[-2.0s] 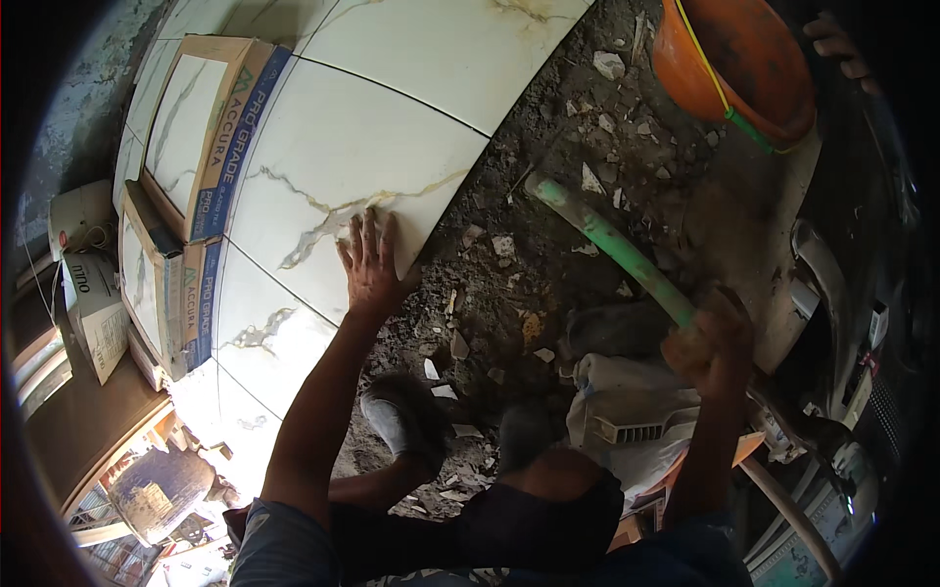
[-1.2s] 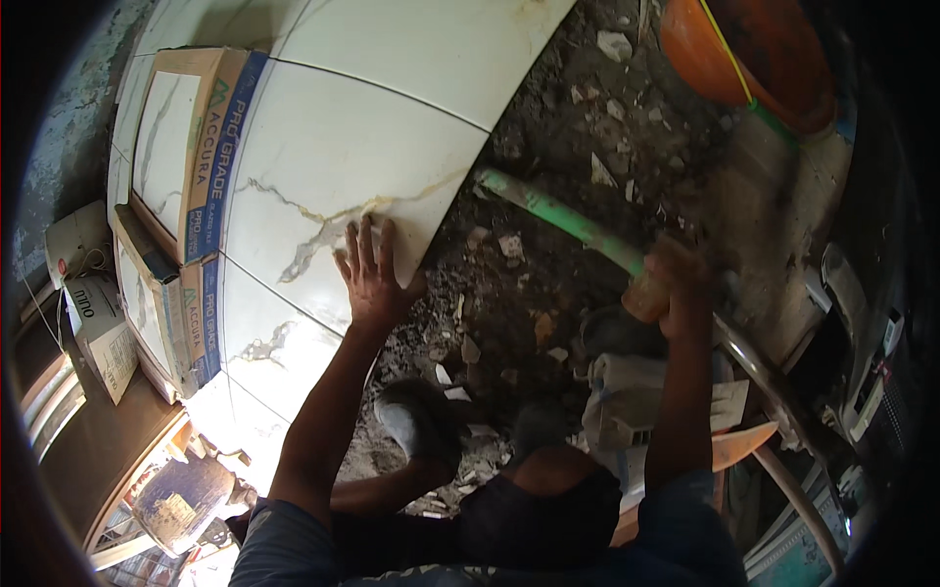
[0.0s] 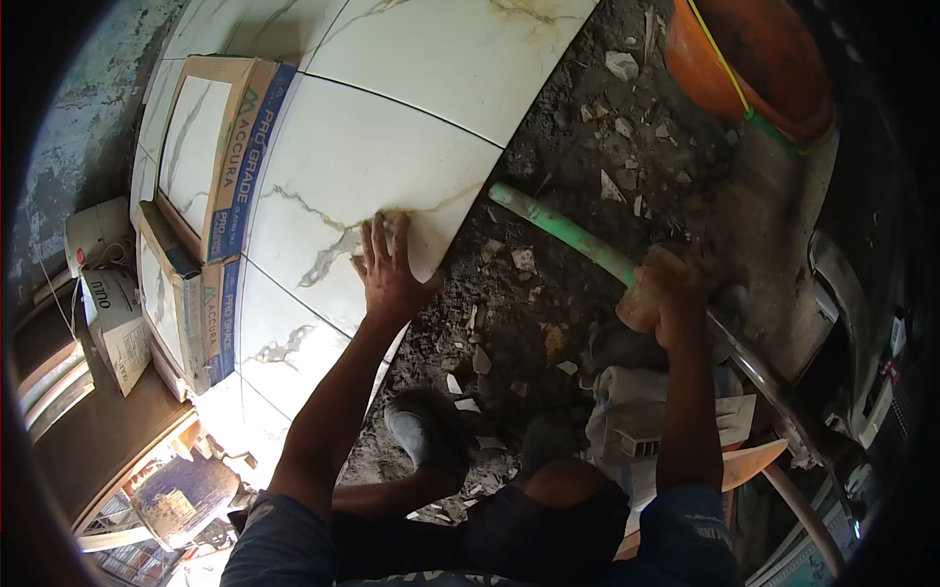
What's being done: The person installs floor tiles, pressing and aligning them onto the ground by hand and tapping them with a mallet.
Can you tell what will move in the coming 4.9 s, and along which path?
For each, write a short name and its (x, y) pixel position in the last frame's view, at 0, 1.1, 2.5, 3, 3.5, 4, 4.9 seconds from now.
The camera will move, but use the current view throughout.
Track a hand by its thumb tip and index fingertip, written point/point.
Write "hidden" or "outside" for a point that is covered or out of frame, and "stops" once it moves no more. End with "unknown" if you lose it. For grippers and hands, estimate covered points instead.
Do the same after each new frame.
rubber mallet with green handle: (595, 249) (621, 285) (394, 278) (407, 204) (336, 101) (573, 187) (587, 316)
left hand: (440, 272)/(403, 214) (517, 197)/(494, 132) (361, 102)/(305, 84) (334, 163)/(276, 151) (332, 162)/(278, 149) (371, 238)/(320, 183) (404, 353)/(365, 335)
right hand: (643, 289)/(656, 266) (672, 334)/(683, 310) (484, 197)/(447, 188) (420, 248)/(432, 215) (374, 117)/(374, 89) (558, 190)/(560, 200) (578, 293)/(568, 291)

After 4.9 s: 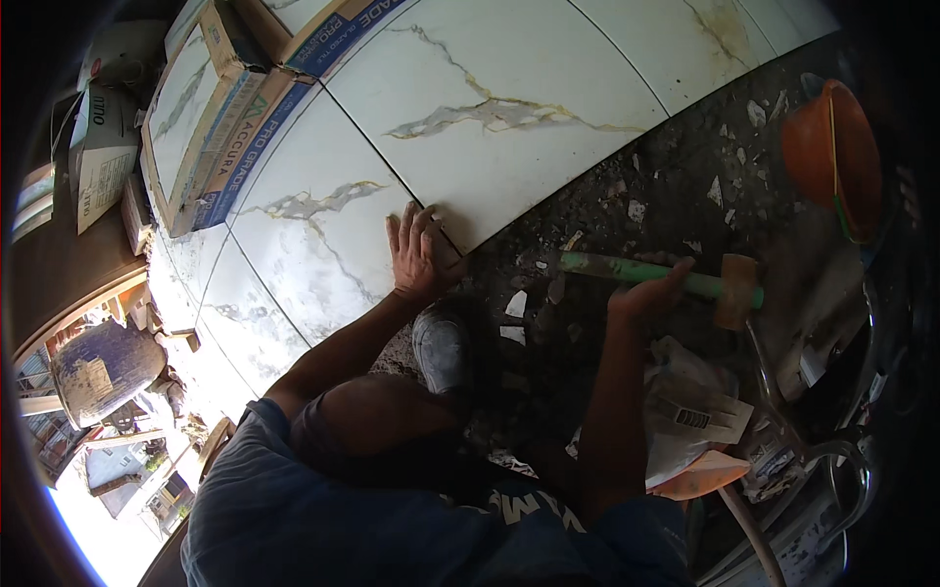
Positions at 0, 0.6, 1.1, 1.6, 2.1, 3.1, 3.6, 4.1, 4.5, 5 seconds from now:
rubber mallet with green handle: (683, 280) (667, 284) (708, 197) (717, 200) (675, 202) (657, 254) stops
left hand: (464, 257)/(438, 219) (469, 257)/(464, 240) (469, 254)/(468, 236) (467, 254)/(462, 241) (465, 253)/(462, 239) (386, 104)/(343, 85) (382, 91)/(336, 70) stops
right hand: (680, 258)/(665, 255) (643, 262)/(644, 257) (692, 176)/(692, 185) (697, 178)/(698, 186) (665, 194)/(675, 195) (639, 246)/(678, 239) (655, 134)/(697, 121) (707, 59)/(746, 67) unknown

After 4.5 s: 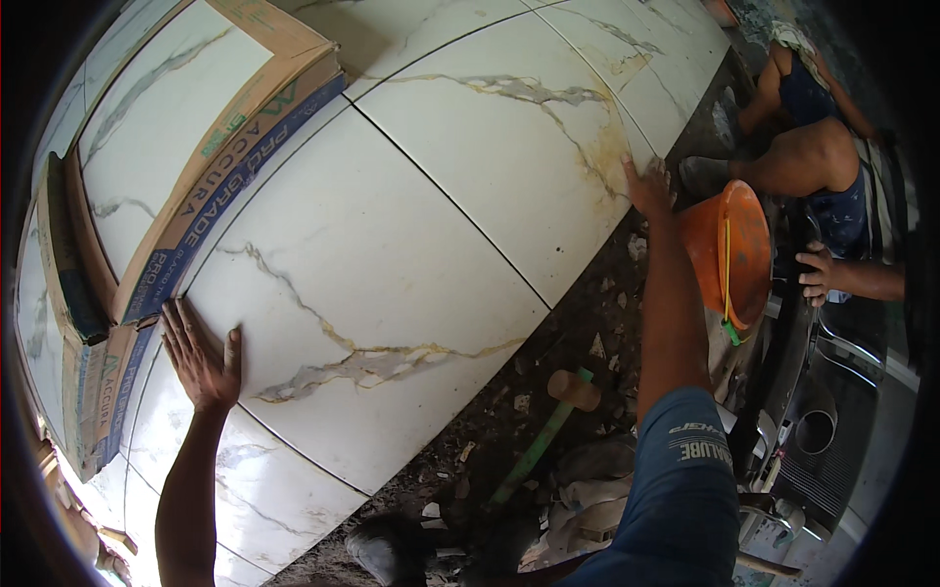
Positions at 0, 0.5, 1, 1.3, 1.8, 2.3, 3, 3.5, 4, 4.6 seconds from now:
rubber mallet with green handle: (551, 424) (551, 424) (551, 424) (551, 424) (551, 424) (551, 424) (548, 441) (542, 421) (528, 468) (528, 468)

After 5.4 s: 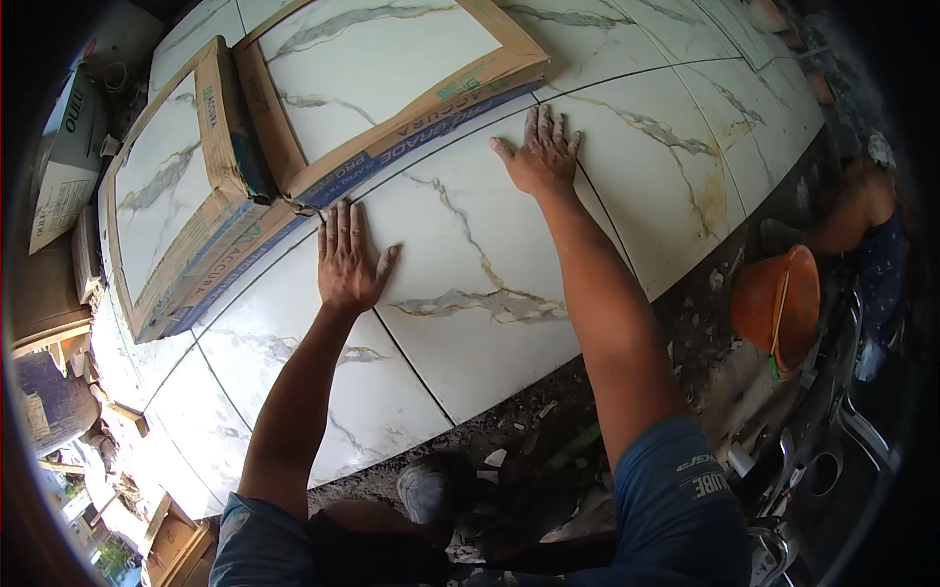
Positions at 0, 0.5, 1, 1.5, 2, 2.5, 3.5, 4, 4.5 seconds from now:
rubber mallet with green handle: (587, 434) (587, 434) (603, 425) (617, 416) (686, 444) (693, 437) (691, 420) (691, 427) (695, 429)
left hand: (391, 246)/(353, 204) (396, 245)/(352, 203) (394, 241)/(351, 198) (486, 402)/(493, 358) (602, 314)/(640, 270) (610, 306)/(645, 263) (625, 284)/(651, 259) stops
right hand: (492, 139)/(541, 105) (491, 146)/(539, 115) (614, 357)/(647, 359) (626, 381)/(658, 355) (694, 438)/(706, 438) (698, 446)/(702, 444) (697, 442)/(710, 437) stops

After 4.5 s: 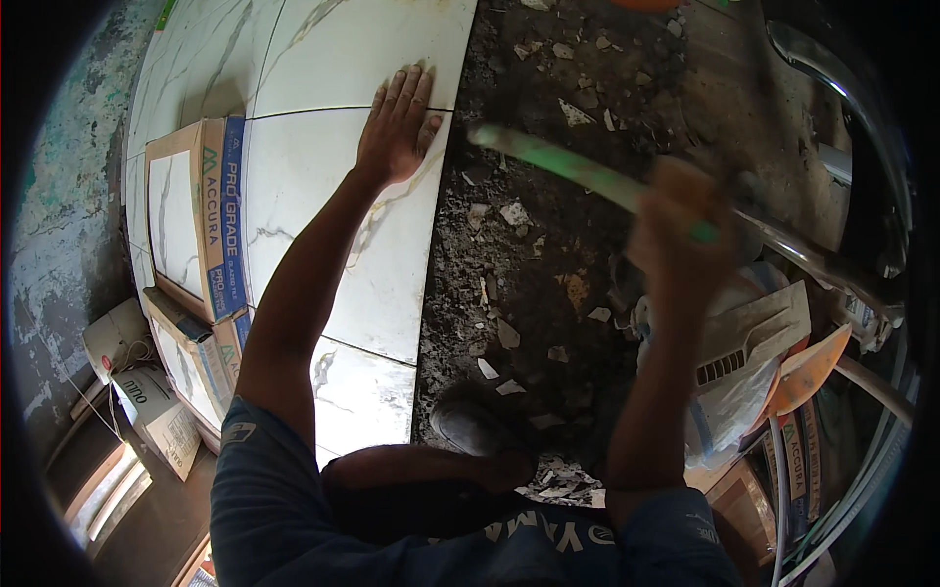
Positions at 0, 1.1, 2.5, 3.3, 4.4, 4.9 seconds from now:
rubber mallet with green handle: (617, 185) (615, 240) (901, 313) (721, 552) outside outside
left hand: (437, 120)/(426, 76) (403, 353)/(359, 323) (362, 302)/(350, 296) (709, 454)/(730, 299) (715, 586)/(745, 396) (619, 549)/(601, 394)
right hand: (658, 195)/(710, 163) (726, 233)/(776, 197) unknown

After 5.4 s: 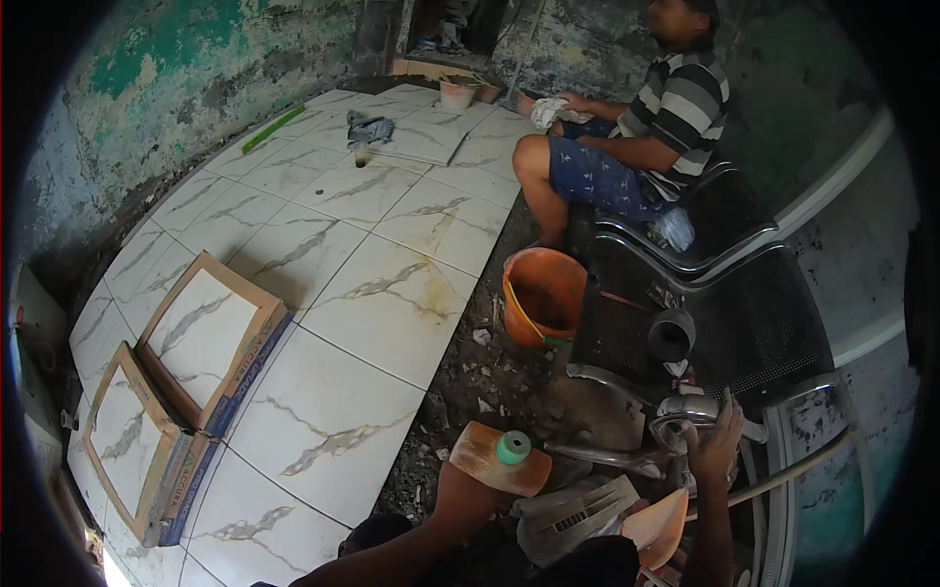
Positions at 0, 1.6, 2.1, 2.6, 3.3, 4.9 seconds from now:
rubber mallet with green handle: (489, 462) (522, 446) (518, 430) (498, 452) (463, 478) (490, 476)
left hand: (520, 470)/(504, 449) (534, 459)/(515, 423) (528, 445)/(509, 419) (493, 463)/(467, 429) (490, 485)/(474, 463) (524, 490)/(508, 466)

